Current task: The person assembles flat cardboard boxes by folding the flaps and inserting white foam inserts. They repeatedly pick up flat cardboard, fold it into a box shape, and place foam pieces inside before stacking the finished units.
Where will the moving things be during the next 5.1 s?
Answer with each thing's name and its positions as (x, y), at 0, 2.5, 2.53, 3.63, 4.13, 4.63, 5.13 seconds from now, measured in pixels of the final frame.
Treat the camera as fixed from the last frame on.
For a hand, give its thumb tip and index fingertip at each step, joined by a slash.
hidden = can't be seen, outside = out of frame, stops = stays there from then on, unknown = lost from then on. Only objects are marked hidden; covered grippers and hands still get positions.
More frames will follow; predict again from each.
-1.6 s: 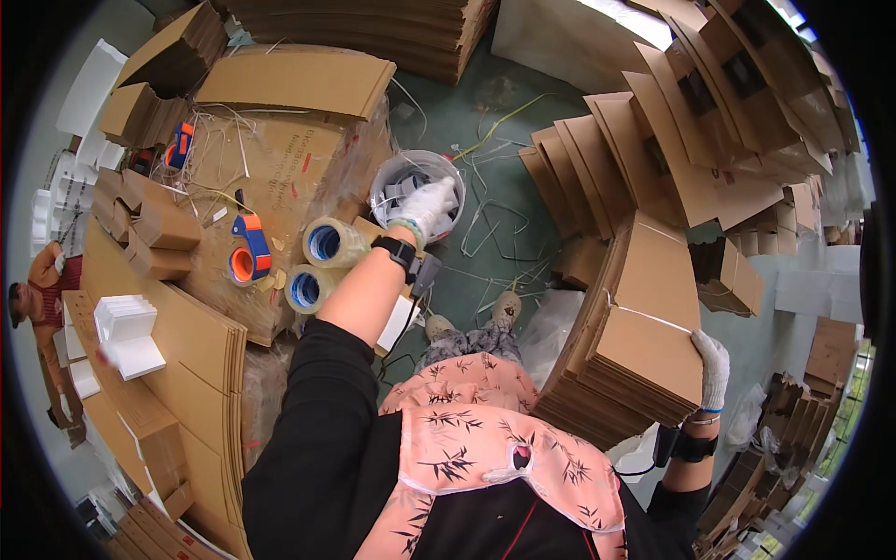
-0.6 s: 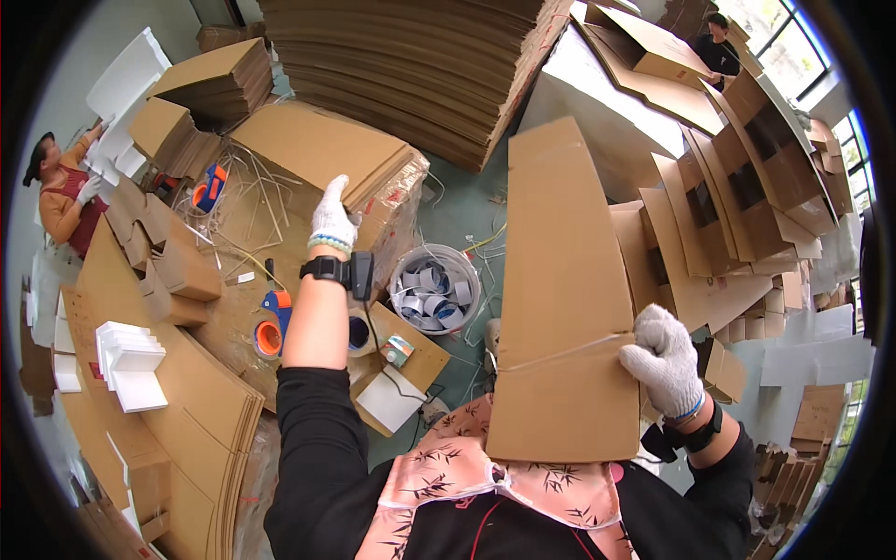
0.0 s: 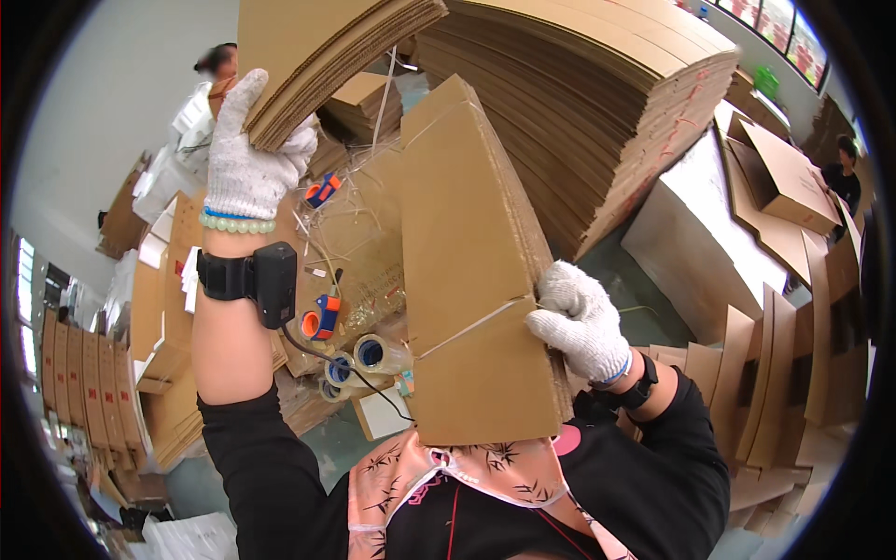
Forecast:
strapped bundle of cardboard strips: (473, 266) (445, 240) stops
loose stack of long cardboard strips: (322, 49) (419, 144) stops
strapped bundle of cardboard strips: hidden (598, 505) (598, 505) (547, 542) (356, 449) (307, 257) (351, 191)
left hand: (250, 75)/(282, 81) (398, 357)/(385, 362) (404, 355)/(391, 360) (385, 441)/(391, 442) (268, 450)/(304, 456) (249, 312)/(272, 306) (340, 221)/(344, 222)
right hand: (528, 324)/(555, 323) (643, 553)/(644, 555) (643, 554)/(645, 558) (631, 558)/(627, 548) (307, 506)/(337, 517) (256, 302)/(288, 285) (378, 199)/(387, 185)

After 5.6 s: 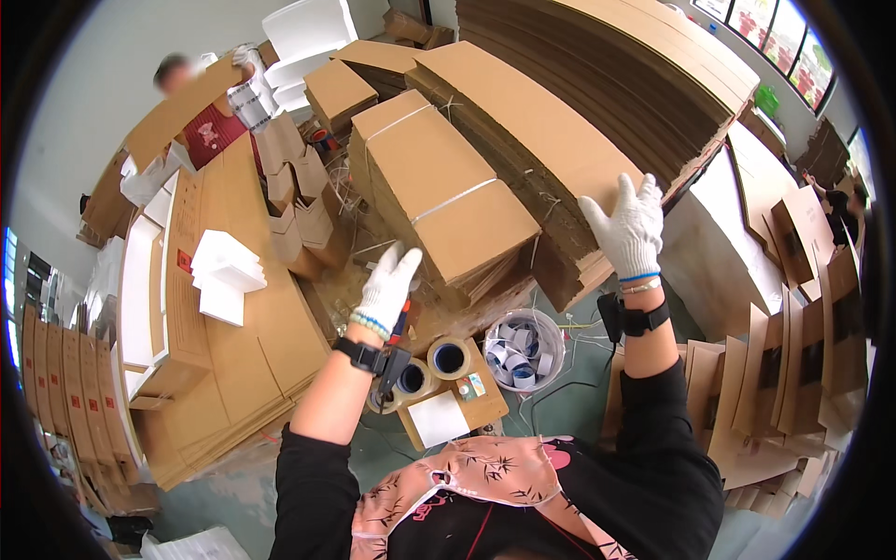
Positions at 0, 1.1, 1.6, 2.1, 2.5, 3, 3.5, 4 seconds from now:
long cardboard liner strip: (532, 119) (214, 297) (147, 472) (109, 402) (96, 369) (118, 369) (155, 375) (155, 409)
white foam sheet: hidden hidden hidden hidden hidden hidden (155, 559) outside
foam-lined cardboard box: (165, 287) (165, 287) (165, 287) (165, 287) (165, 287) (165, 287) (155, 320) (139, 342)
left hand: (414, 257)/(404, 249) (171, 492)/(171, 475) (131, 502)/(129, 486) (107, 465)/(106, 457) (88, 392)/(83, 382) (115, 363)/(116, 343) (136, 421)/(125, 410) outside
right hand: (583, 204)/(617, 183) (436, 433)/(437, 408) (197, 420)/(196, 407) (130, 371)/(131, 350) (141, 336)/(147, 324) (150, 328)/(144, 309) (193, 341)/(189, 336) (160, 337)/(157, 324)

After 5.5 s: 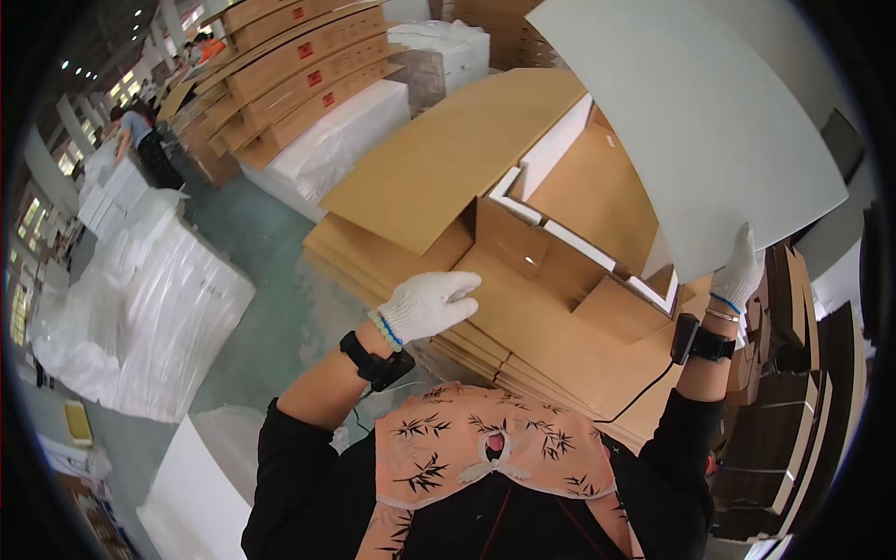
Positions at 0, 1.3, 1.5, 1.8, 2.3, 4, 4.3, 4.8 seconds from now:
white foam sheet: (686, 126) (607, 188) (612, 198) (626, 197) (637, 181) hidden hidden hidden
foam-lined cardboard box: (588, 203) (596, 168) (611, 192) (614, 204) (621, 190) hidden hidden hidden
left hand: (475, 304)/(475, 280) (385, 261)/(385, 246) (373, 283)/(373, 270) (359, 330)/(360, 312) (462, 354)/(472, 339) unknown
right hand: (744, 224)/(739, 212) (589, 303)/(585, 305) (629, 334)/(619, 338) (620, 296)/(610, 290) (600, 490)/(610, 475) outside outside outside

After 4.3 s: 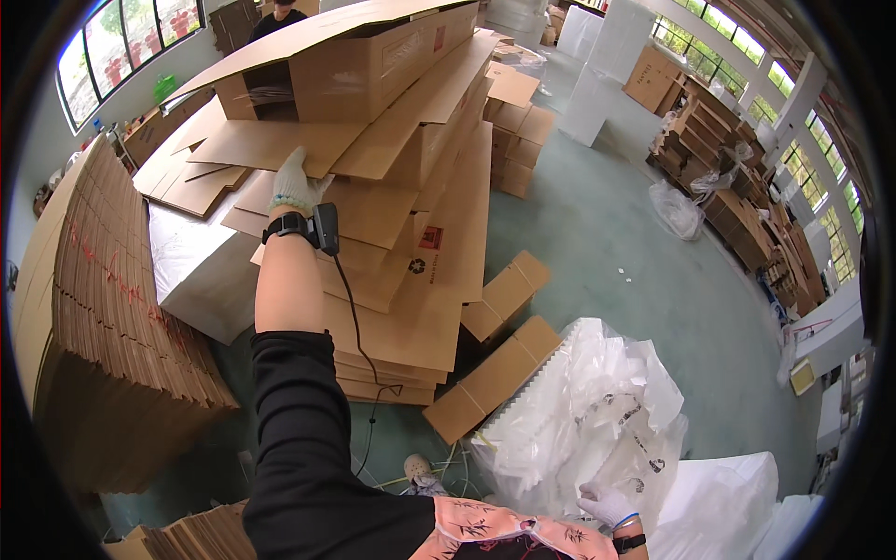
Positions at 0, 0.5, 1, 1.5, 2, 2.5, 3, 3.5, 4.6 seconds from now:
large printed cardboard box: (343, 77) (441, 177) outside hidden hidden hidden hidden hidden hidden
left hand: (301, 148)/(307, 145) (358, 290)/(358, 276) outside unknown
right hand: (579, 502)/(585, 490) (551, 465)/(547, 450) (532, 421)/(499, 453) outside unknown

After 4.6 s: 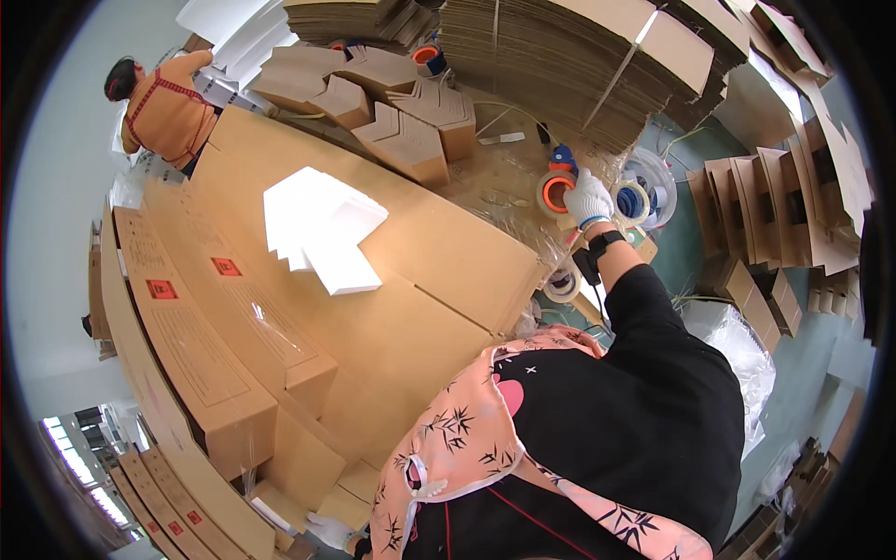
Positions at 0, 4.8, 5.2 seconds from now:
large printed cardboard box: (196, 343) (206, 359) (207, 357)
folded cardboard corner piece: hidden (460, 128) (476, 140)
right hand: (570, 191)/(580, 179) (494, 147)/(481, 124) (494, 147)/(494, 132)

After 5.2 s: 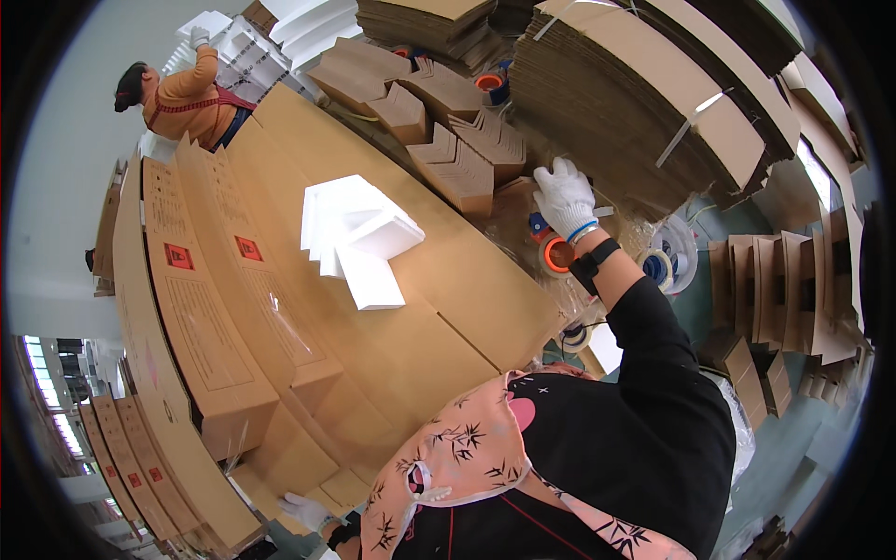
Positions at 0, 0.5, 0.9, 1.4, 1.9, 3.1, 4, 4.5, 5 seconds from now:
large printed cardboard box: (210, 329) (216, 345) (220, 379) (179, 425) (206, 367) (183, 414) (176, 401) (198, 393) (224, 353)
folded cardboard corner piece: (521, 189) (549, 192) (292, 353) (202, 375) (240, 401) (196, 454) (206, 443) (207, 453) (208, 455)
folded cardboard corner piece: (525, 183) (554, 184) (286, 337) (195, 377) (233, 399) (195, 455) (205, 438) (191, 429) (253, 424)
left hand: (283, 494)/(276, 502) (244, 522)/(235, 532) (235, 532)/(218, 530) (189, 539)/(188, 535) (201, 555)/(203, 540) (207, 483)/(219, 465) (191, 456)/(203, 443) (194, 463)/(202, 451) (193, 470)/(195, 457)
right hand: (540, 194)/(543, 179) (581, 199)/(589, 189) (345, 361)/(336, 364) (203, 372)/(190, 359) (238, 395)/(224, 388) (178, 462)/(179, 437) (198, 448)/(200, 437) (159, 414)/(157, 407) (257, 430)/(247, 416)

